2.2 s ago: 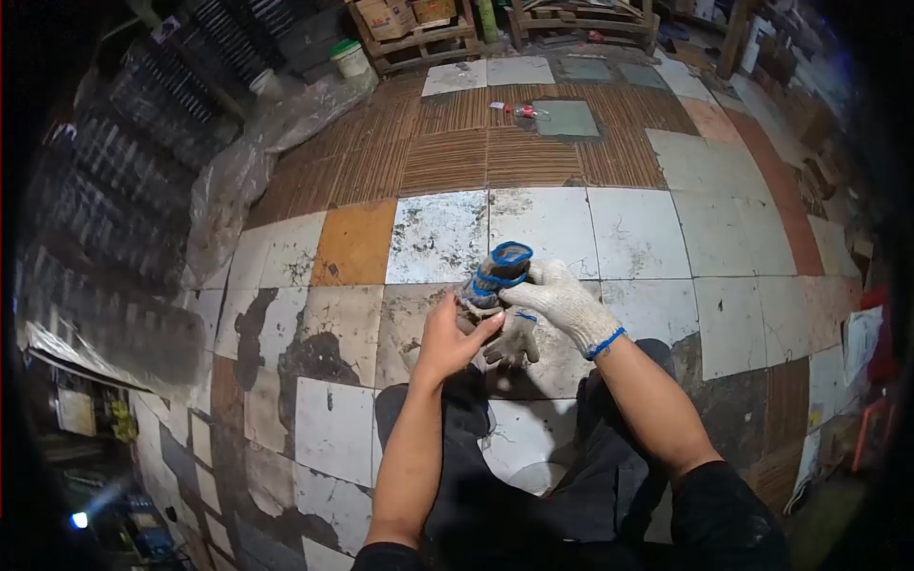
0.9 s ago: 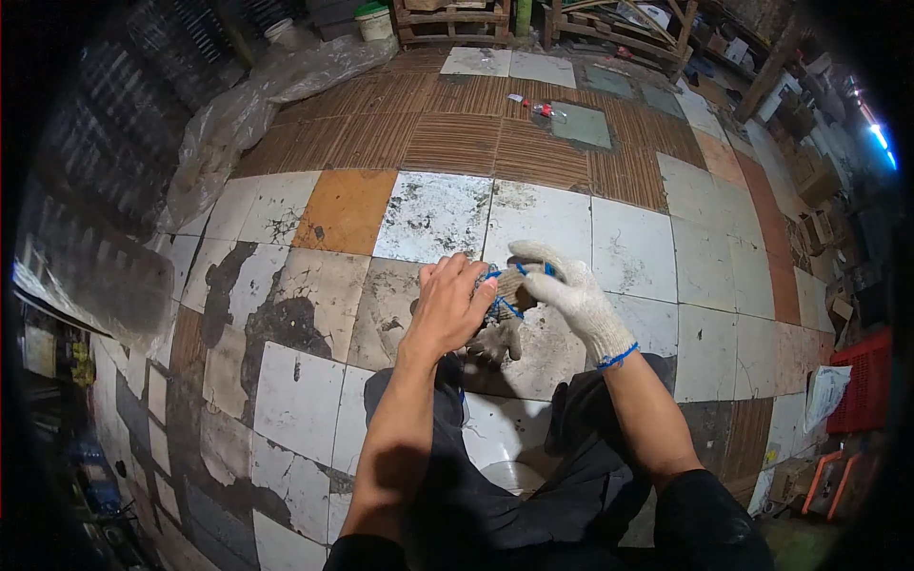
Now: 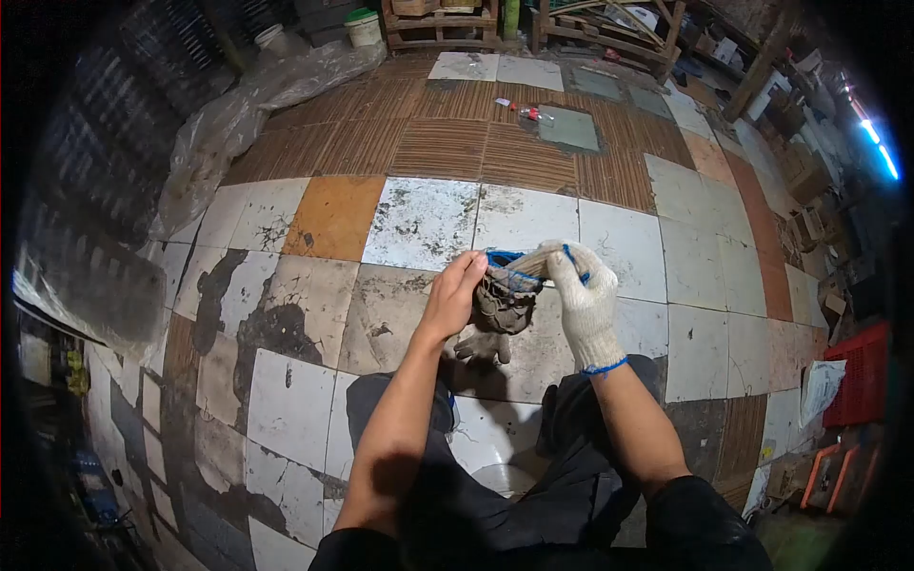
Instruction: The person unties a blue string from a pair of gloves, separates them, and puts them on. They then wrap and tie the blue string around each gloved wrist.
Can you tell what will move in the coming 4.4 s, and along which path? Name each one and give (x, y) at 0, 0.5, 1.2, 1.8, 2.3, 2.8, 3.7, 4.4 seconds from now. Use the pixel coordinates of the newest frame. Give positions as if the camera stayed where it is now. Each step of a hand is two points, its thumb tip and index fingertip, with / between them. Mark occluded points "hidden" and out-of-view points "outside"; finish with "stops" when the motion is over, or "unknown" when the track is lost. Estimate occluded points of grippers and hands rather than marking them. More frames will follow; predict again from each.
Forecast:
dirty brown glove with frayed blue cuff: (504, 301) (526, 294) (555, 288) (529, 288) (564, 308) (494, 361) (501, 384) (517, 334)
beige knit glove with blue cuff: (536, 263) (582, 238) (590, 234) (579, 236) (609, 251) (628, 267) (550, 310) (533, 259)
left hand: (480, 257)/(483, 265) (496, 296)/(485, 302) (511, 306)/(509, 327) (496, 299)/(500, 314) (540, 375)/(509, 380) (434, 375)/(445, 386) (541, 354)/(541, 332) (529, 345)/(528, 302)
right hand: (553, 256)/(547, 250) (592, 231)/(578, 229) (608, 221)/(594, 221) (597, 225)/(582, 222) (625, 240)/(613, 238) (679, 243)/(667, 241) (551, 255)/(539, 228) (540, 273)/(538, 283)

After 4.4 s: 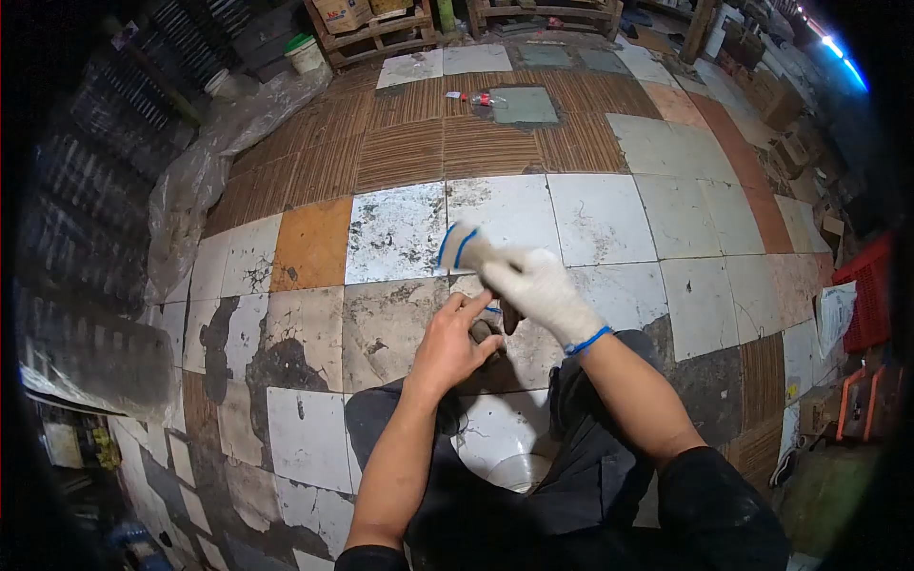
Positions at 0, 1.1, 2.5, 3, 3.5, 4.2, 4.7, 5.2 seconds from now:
dirty brown glove with frayed blue cuff: (486, 331) (373, 337) (492, 406) stops
beige knit glove with blue cuff: (478, 254) (506, 269) (480, 297) (488, 267) (494, 285) (458, 315) (412, 340) (338, 478)
beige knit glove with blue cuff: hidden hidden hidden hidden (560, 215) (484, 258) (490, 258) (508, 268)
left hand: (495, 341)/(486, 298) (300, 349)/(310, 316) (435, 295)/(427, 313) (410, 287)/(411, 309) (414, 364)/(391, 389) (410, 336)/(434, 339) (335, 439)/(360, 425) (256, 481)/(280, 477)
right hand: (486, 268)/(491, 277) (514, 265)/(507, 277) (525, 238)/(513, 238) (560, 208)/(543, 212) (577, 194)/(563, 191) (513, 224)/(490, 225) (517, 222)/(496, 222) (526, 223)/(511, 224)

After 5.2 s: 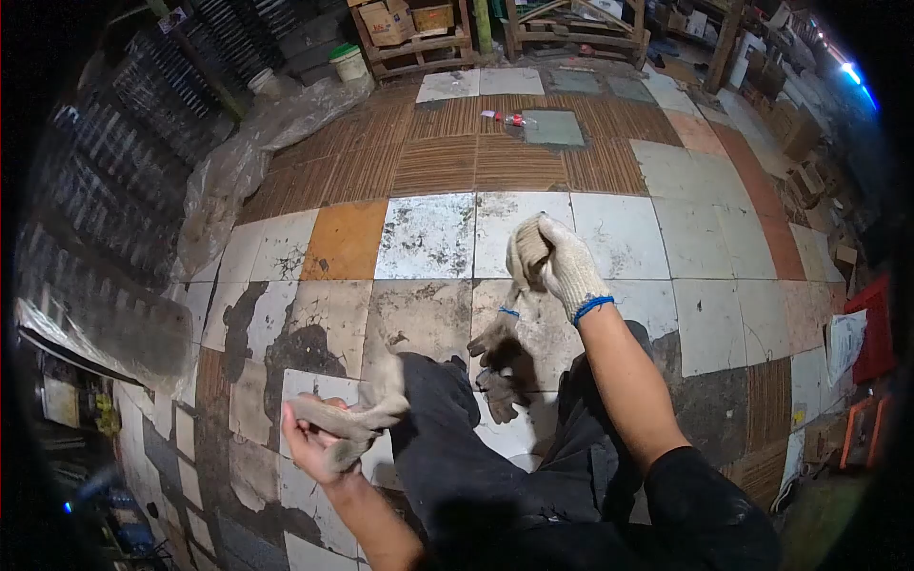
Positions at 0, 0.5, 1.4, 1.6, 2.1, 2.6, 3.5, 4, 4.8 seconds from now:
beige knit glove with blue cuff: (357, 414) (407, 411) stops
beige knit glove with blue cuff: (527, 254) (518, 281) (488, 314) (481, 303) (487, 320) (485, 320) (500, 343) (462, 299) (466, 293)
left hand: (278, 410)/(302, 409) (348, 390)/(358, 398) (491, 315)/(493, 310) (509, 314)/(501, 313) (485, 322)/(469, 304) (494, 336)/(501, 319) (504, 306)/(514, 330) (473, 285)/(478, 285) (452, 267)/(485, 262)
right hand: (544, 216)/(532, 217) (520, 245)/(513, 255) (500, 335)/(505, 318) (511, 307)/(513, 311) (495, 320)/(495, 325) (515, 308)/(525, 314) (505, 321)/(507, 306) (477, 340)/(486, 336) (473, 343)/(492, 342)

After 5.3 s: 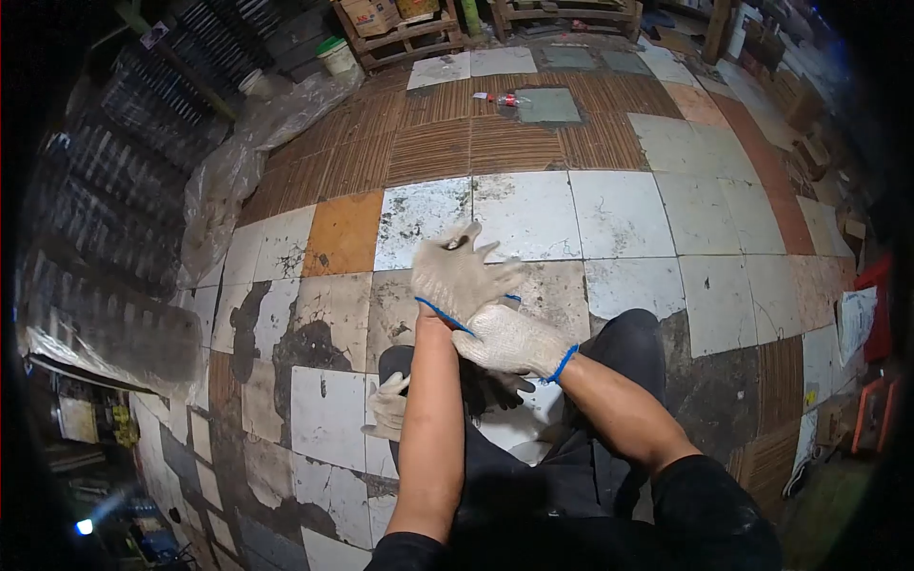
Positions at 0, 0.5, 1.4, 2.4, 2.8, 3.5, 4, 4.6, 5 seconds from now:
beige knit glove with blue cuff: (460, 276) (448, 265) (428, 310) (499, 263) (496, 270) (450, 271) (446, 282) (461, 312) (488, 274)
left hand: (455, 228)/(489, 225) (446, 227)/(458, 227) (408, 265)/(441, 229) (504, 245)/(524, 252) (457, 225)/(508, 230) (453, 231)/(460, 229) (470, 247)/(459, 239) (517, 314)/(504, 311) (519, 270)/(498, 245)
right hand: (457, 337)/(474, 339) (472, 295)/(483, 285) (491, 259)/(486, 263) (499, 289)/(484, 273) (459, 350)/(447, 344) (457, 334)/(467, 343) (457, 341)/(479, 342) (466, 324)/(464, 319) (467, 333)/(457, 330)

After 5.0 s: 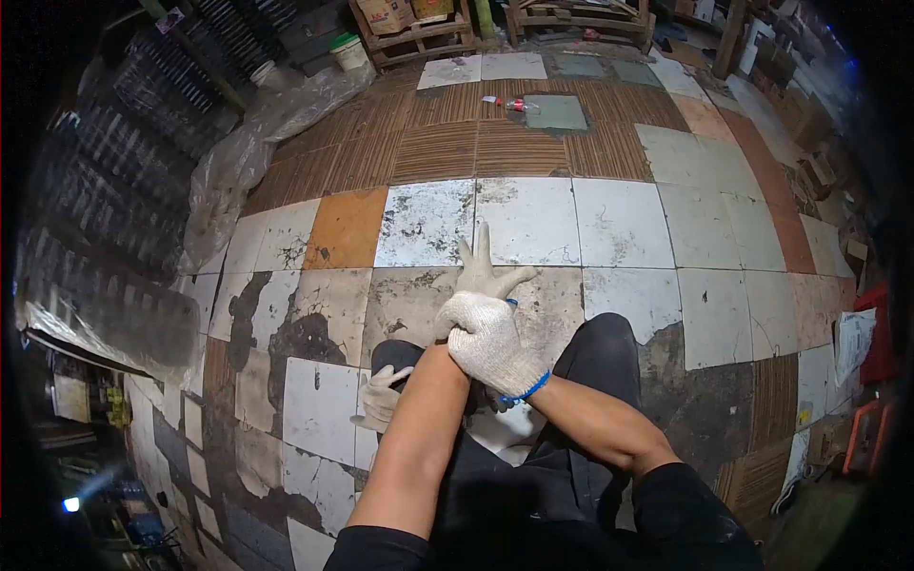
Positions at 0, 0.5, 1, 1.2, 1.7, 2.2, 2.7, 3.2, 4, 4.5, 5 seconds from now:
beige knit glove with blue cuff: (378, 400) (378, 400) (383, 405) (384, 407) (388, 413) (395, 303) (457, 287) (435, 309) (463, 301) (420, 302) (454, 302)
beige knit glove with blue cuff: (483, 274) (433, 237) (408, 279) (397, 296) (354, 432) (356, 343) (439, 353) (417, 356) (449, 366) (411, 353) (447, 355)
left hand: (515, 273)/(496, 246) (412, 159)/(412, 149) (422, 216)/(420, 219) (384, 238)/(409, 206) (379, 399)/(363, 393) (380, 291)/(348, 274) (469, 311)/(465, 298) (433, 308)/(431, 307) (475, 340)/(476, 326) (378, 302)/(419, 275) (463, 319)/(467, 315)
right hand: (457, 330)/(447, 326) (467, 301)/(464, 276) (433, 368)/(451, 362) (404, 393)/(418, 387) (441, 356)/(463, 359) (436, 325)/(428, 325) (483, 290)/(476, 295) (472, 293)/(494, 317) (470, 304)/(484, 307) (446, 333)/(462, 331) (475, 328)/(487, 326)

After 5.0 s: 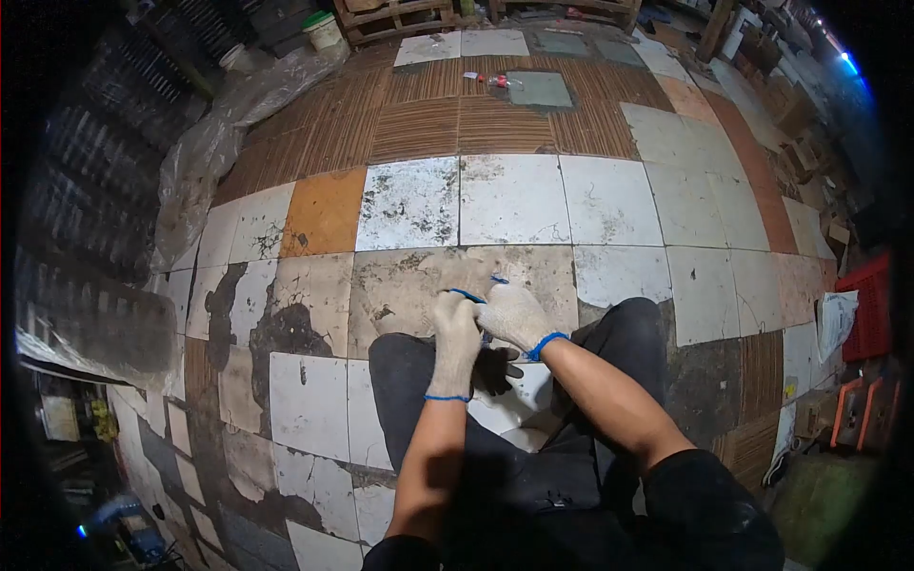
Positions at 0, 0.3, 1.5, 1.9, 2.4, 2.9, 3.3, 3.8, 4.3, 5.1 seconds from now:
beige knit glove with blue cuff: (466, 290) (460, 284) (452, 292) (438, 282) (433, 270) (462, 277) (483, 256) (455, 272) (444, 275) (447, 277)
beige knit glove with blue cuff: (454, 345) (423, 328) (421, 350) (411, 345) (413, 331) (444, 330) hidden hidden hidden hidden
left hand: (470, 307)/(474, 301) (450, 285)/(446, 280) (461, 257)/(486, 257) (439, 243)/(459, 245) (434, 236)/(447, 230) (486, 247)/(481, 249) (495, 252)/(497, 233) (414, 254)/(451, 236) (380, 309)/(421, 173) (459, 222)/(471, 244)
right hand: (482, 315)/(493, 312) (459, 321)/(477, 321) (459, 354)/(474, 344) (450, 338)/(470, 330) (437, 319)/(463, 320) (474, 258)/(461, 231) (464, 350)/(461, 349) (447, 320)/(438, 300) (468, 287)/(469, 238) (453, 359)/(472, 353)

